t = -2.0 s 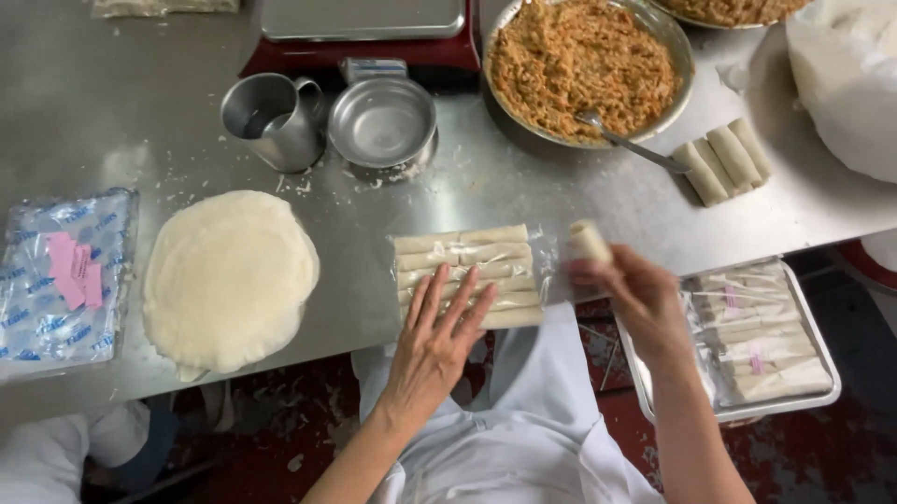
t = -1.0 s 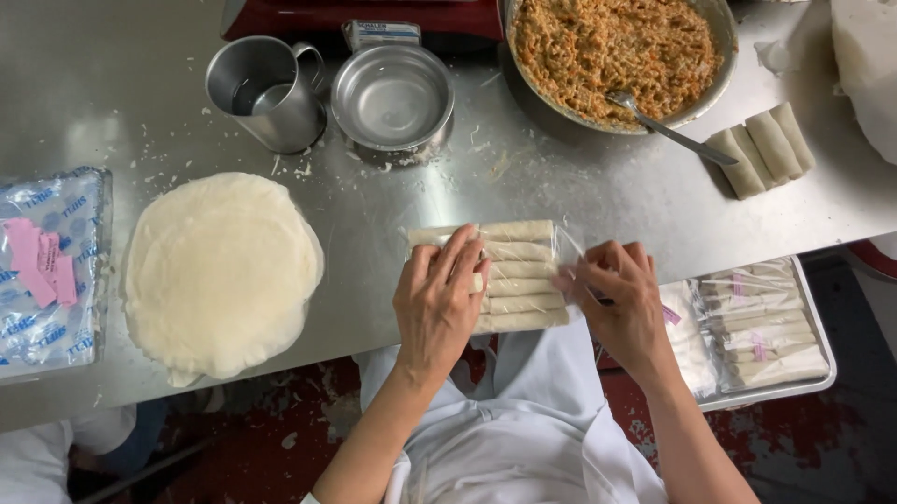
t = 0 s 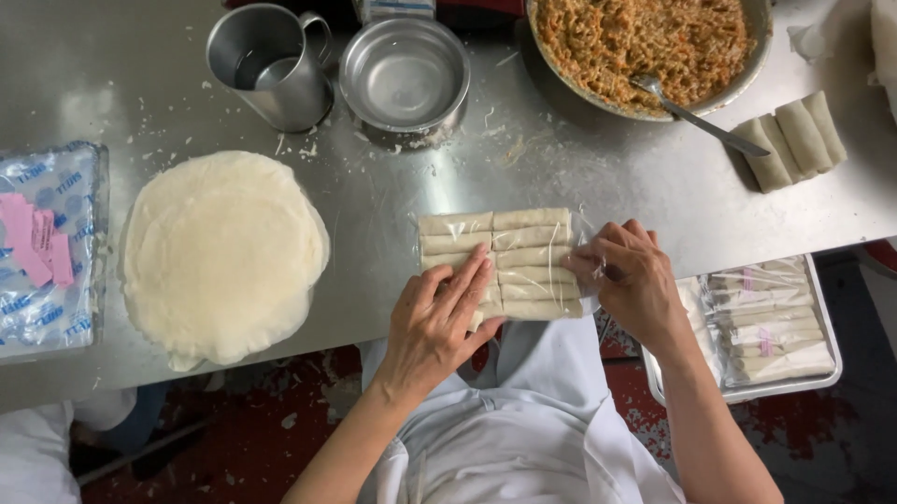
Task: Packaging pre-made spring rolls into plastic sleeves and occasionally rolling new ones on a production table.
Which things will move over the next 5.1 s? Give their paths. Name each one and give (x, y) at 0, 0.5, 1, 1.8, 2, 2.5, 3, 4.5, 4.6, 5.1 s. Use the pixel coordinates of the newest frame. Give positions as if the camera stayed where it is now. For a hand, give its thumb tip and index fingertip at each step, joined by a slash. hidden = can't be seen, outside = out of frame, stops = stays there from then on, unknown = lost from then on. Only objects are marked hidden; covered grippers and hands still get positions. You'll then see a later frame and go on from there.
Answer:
clear plastic sleeve filled with spring rolls: (499, 266) (498, 269) (498, 271) (502, 259) (501, 259) (505, 259) (523, 263) (505, 264) stops
pale spring roll: (474, 322) (470, 341) (471, 343) (468, 318) (483, 318) (490, 312) (469, 314) (580, 252) (551, 259) (554, 263)
pale spring roll: (533, 258) (533, 273) (533, 273) (536, 258) (534, 258) (558, 249) (718, 214) (729, 171) stops
left hand: (509, 311)/(487, 262) (505, 319)/(497, 283) (509, 322)/(501, 283) (489, 281)/(490, 263) (516, 290)/(503, 270) (528, 290)/(509, 253) (483, 318)/(493, 289) (416, 297)/(414, 264) (441, 292)/(434, 258) (556, 312)/(553, 244)
right hand: (579, 264)/(572, 265) (567, 277)/(570, 277) (581, 283)/(580, 290) (593, 266)/(579, 259) (587, 258)/(576, 254) (603, 244)/(608, 249) (763, 228)/(779, 205) (607, 254)/(626, 196) (600, 260)/(612, 204) (633, 256)/(629, 201)

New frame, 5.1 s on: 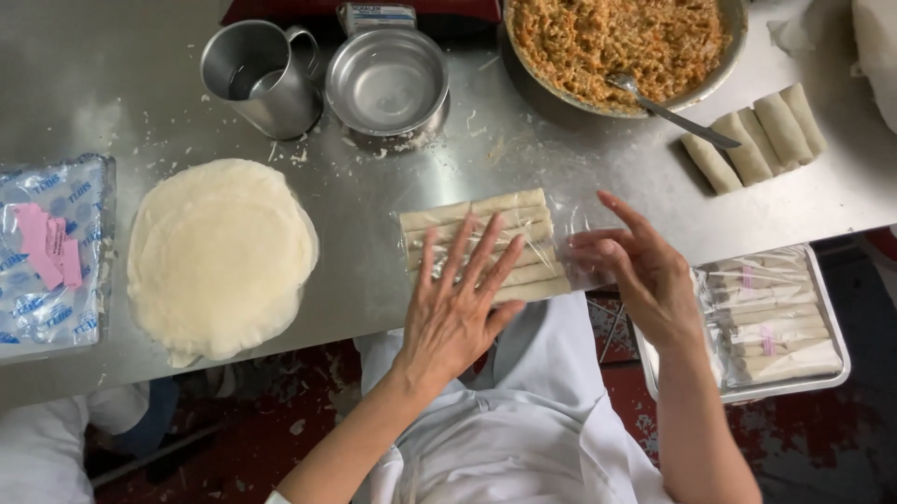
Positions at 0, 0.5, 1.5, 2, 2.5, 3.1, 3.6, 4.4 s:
clear plastic sleeve filled with spring rolls: (484, 252) (492, 254) (494, 277) (494, 277) (494, 277) (494, 277) (493, 281) (498, 295)
pink paper label: hidden hidden (651, 287) (680, 298) (591, 268) (632, 243) (528, 257) (520, 279)
left hand: (531, 302)/(525, 236) (586, 327)/(566, 239) (506, 323)/(524, 303) (590, 342)/(594, 287) (589, 298)/(583, 293) (588, 220)/(615, 209) (588, 223)/(585, 225) (557, 418)/(558, 373)
right hand: (603, 246)/(598, 192) (632, 264)/(660, 224) (668, 294)/(660, 291) (689, 303)/(690, 303) (613, 266)/(605, 261) (641, 254)/(639, 249) (549, 253)/(571, 227) (577, 333)/(609, 267)

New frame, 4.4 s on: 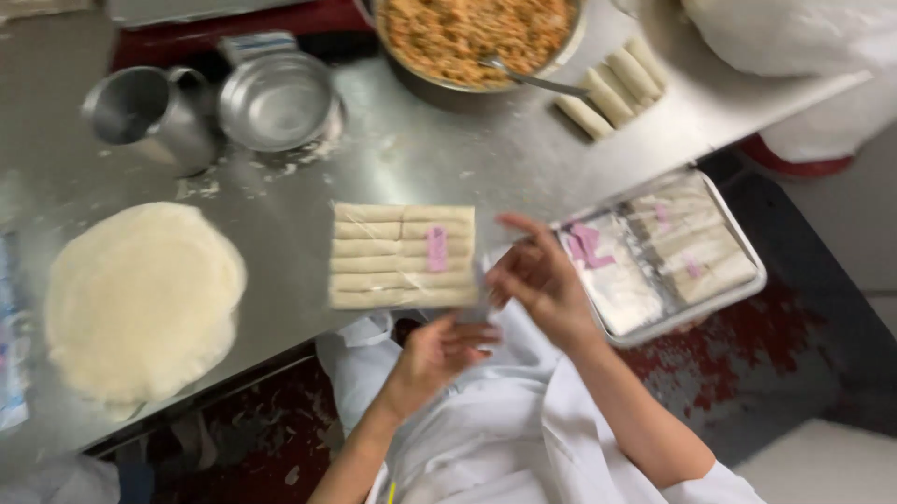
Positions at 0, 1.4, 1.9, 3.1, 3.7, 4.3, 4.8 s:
clear plastic sleeve filled with spring rolls: (404, 256) (686, 204) (679, 215) stops
pink paper label: (437, 248) (671, 206) (668, 222) stops
empty clear plastic sleeve: hidden hidden hidden (631, 281) (615, 283) (628, 309) (476, 329)
left hand: (485, 356)/(483, 319) (552, 300)/(547, 287) (546, 308)/(543, 295) (526, 330)/(528, 312) (512, 357)/(518, 337) (582, 381)/(591, 299) (454, 362)/(458, 357)
right hand: (492, 279)/(503, 213) (696, 197)/(711, 201) (697, 228)/(732, 223) (663, 301)/(658, 304) (637, 308)/(636, 309) (582, 343)/(572, 346) (556, 296)/(550, 311)

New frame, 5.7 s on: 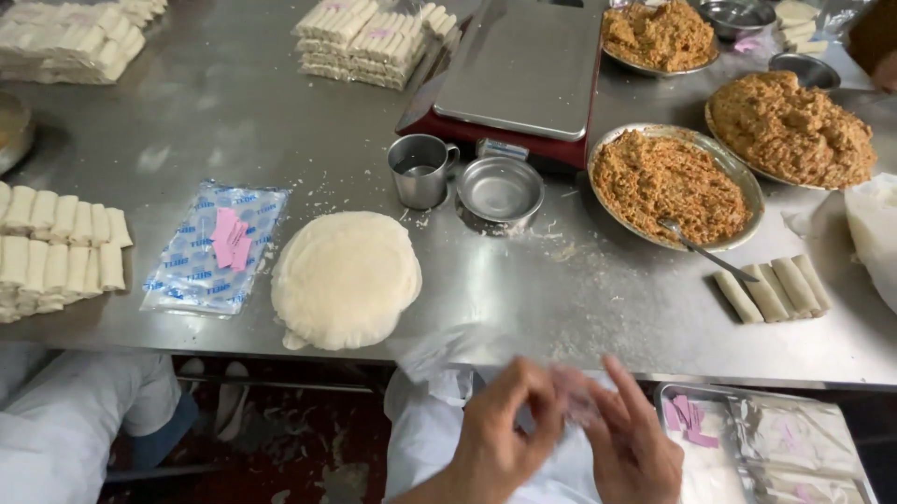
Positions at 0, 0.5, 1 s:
empty clear plastic sleeve: (484, 371) (597, 369) (666, 326)
left hand: (560, 398)/(546, 414) (604, 347)/(610, 337) (692, 449)/(705, 440)
right hand: (584, 408)/(616, 363) (603, 398)/(588, 369) (665, 342)/(668, 292)

